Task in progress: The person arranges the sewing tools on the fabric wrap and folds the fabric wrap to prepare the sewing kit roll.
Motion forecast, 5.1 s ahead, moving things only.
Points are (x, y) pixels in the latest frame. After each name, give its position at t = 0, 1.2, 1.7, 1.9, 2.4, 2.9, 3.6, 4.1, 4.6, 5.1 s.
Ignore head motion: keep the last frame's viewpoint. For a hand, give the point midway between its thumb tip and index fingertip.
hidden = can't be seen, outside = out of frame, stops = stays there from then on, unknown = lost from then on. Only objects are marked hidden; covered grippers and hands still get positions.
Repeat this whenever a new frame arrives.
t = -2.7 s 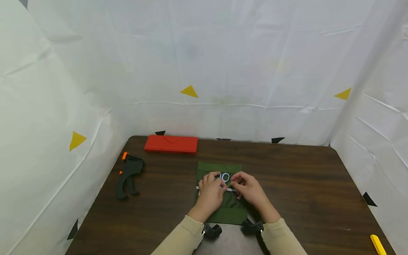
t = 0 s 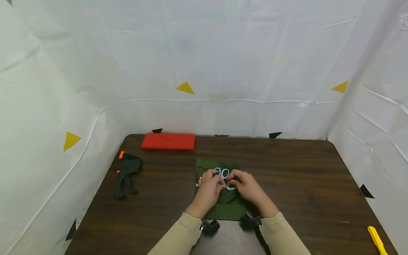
left hand: (226, 183) (224, 181) (226, 184) (225, 184) (224, 186) (230, 196) stops

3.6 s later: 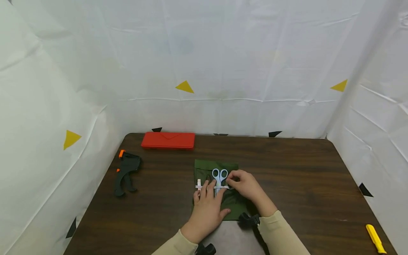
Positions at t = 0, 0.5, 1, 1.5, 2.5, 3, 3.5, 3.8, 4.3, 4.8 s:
left hand: (228, 196) (229, 196) (227, 195) (227, 196) (224, 195) (225, 195) (225, 194) (223, 194) (208, 182) (202, 182)

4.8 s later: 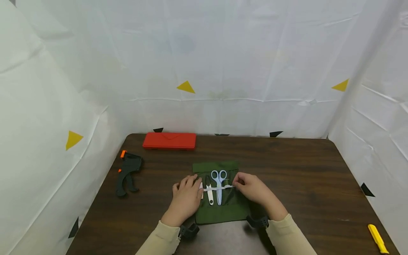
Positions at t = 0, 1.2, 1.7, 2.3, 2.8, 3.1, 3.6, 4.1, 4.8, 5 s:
green fabric wrap: (219, 191) (227, 187) (227, 183) (224, 184) (223, 188) (223, 191) stops
small metal needle threader: (227, 181) (220, 174) (220, 175) (218, 178) hidden hidden hidden hidden hidden hidden
left hand: (204, 182) (215, 198) (217, 197) (216, 193) (216, 193) (213, 187) (204, 179) (204, 179) (219, 188) (222, 191)
right hand: (234, 182) (235, 185) (237, 199) (239, 193) (239, 190) (240, 189) (239, 184) stops

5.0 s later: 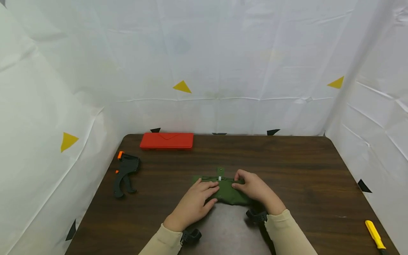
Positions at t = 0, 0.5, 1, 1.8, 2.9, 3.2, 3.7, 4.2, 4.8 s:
right hand: (234, 181) (237, 181) (238, 180) (225, 164) (223, 169) (221, 174) (221, 184) (222, 183) (221, 187)

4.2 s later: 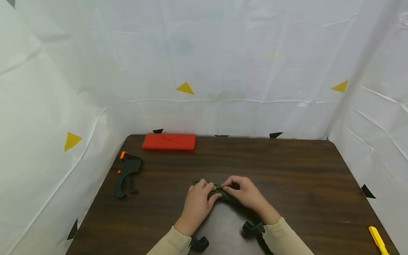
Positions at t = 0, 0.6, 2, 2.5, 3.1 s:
left hand: (219, 191) (219, 191) (214, 184) (215, 185) (209, 182)

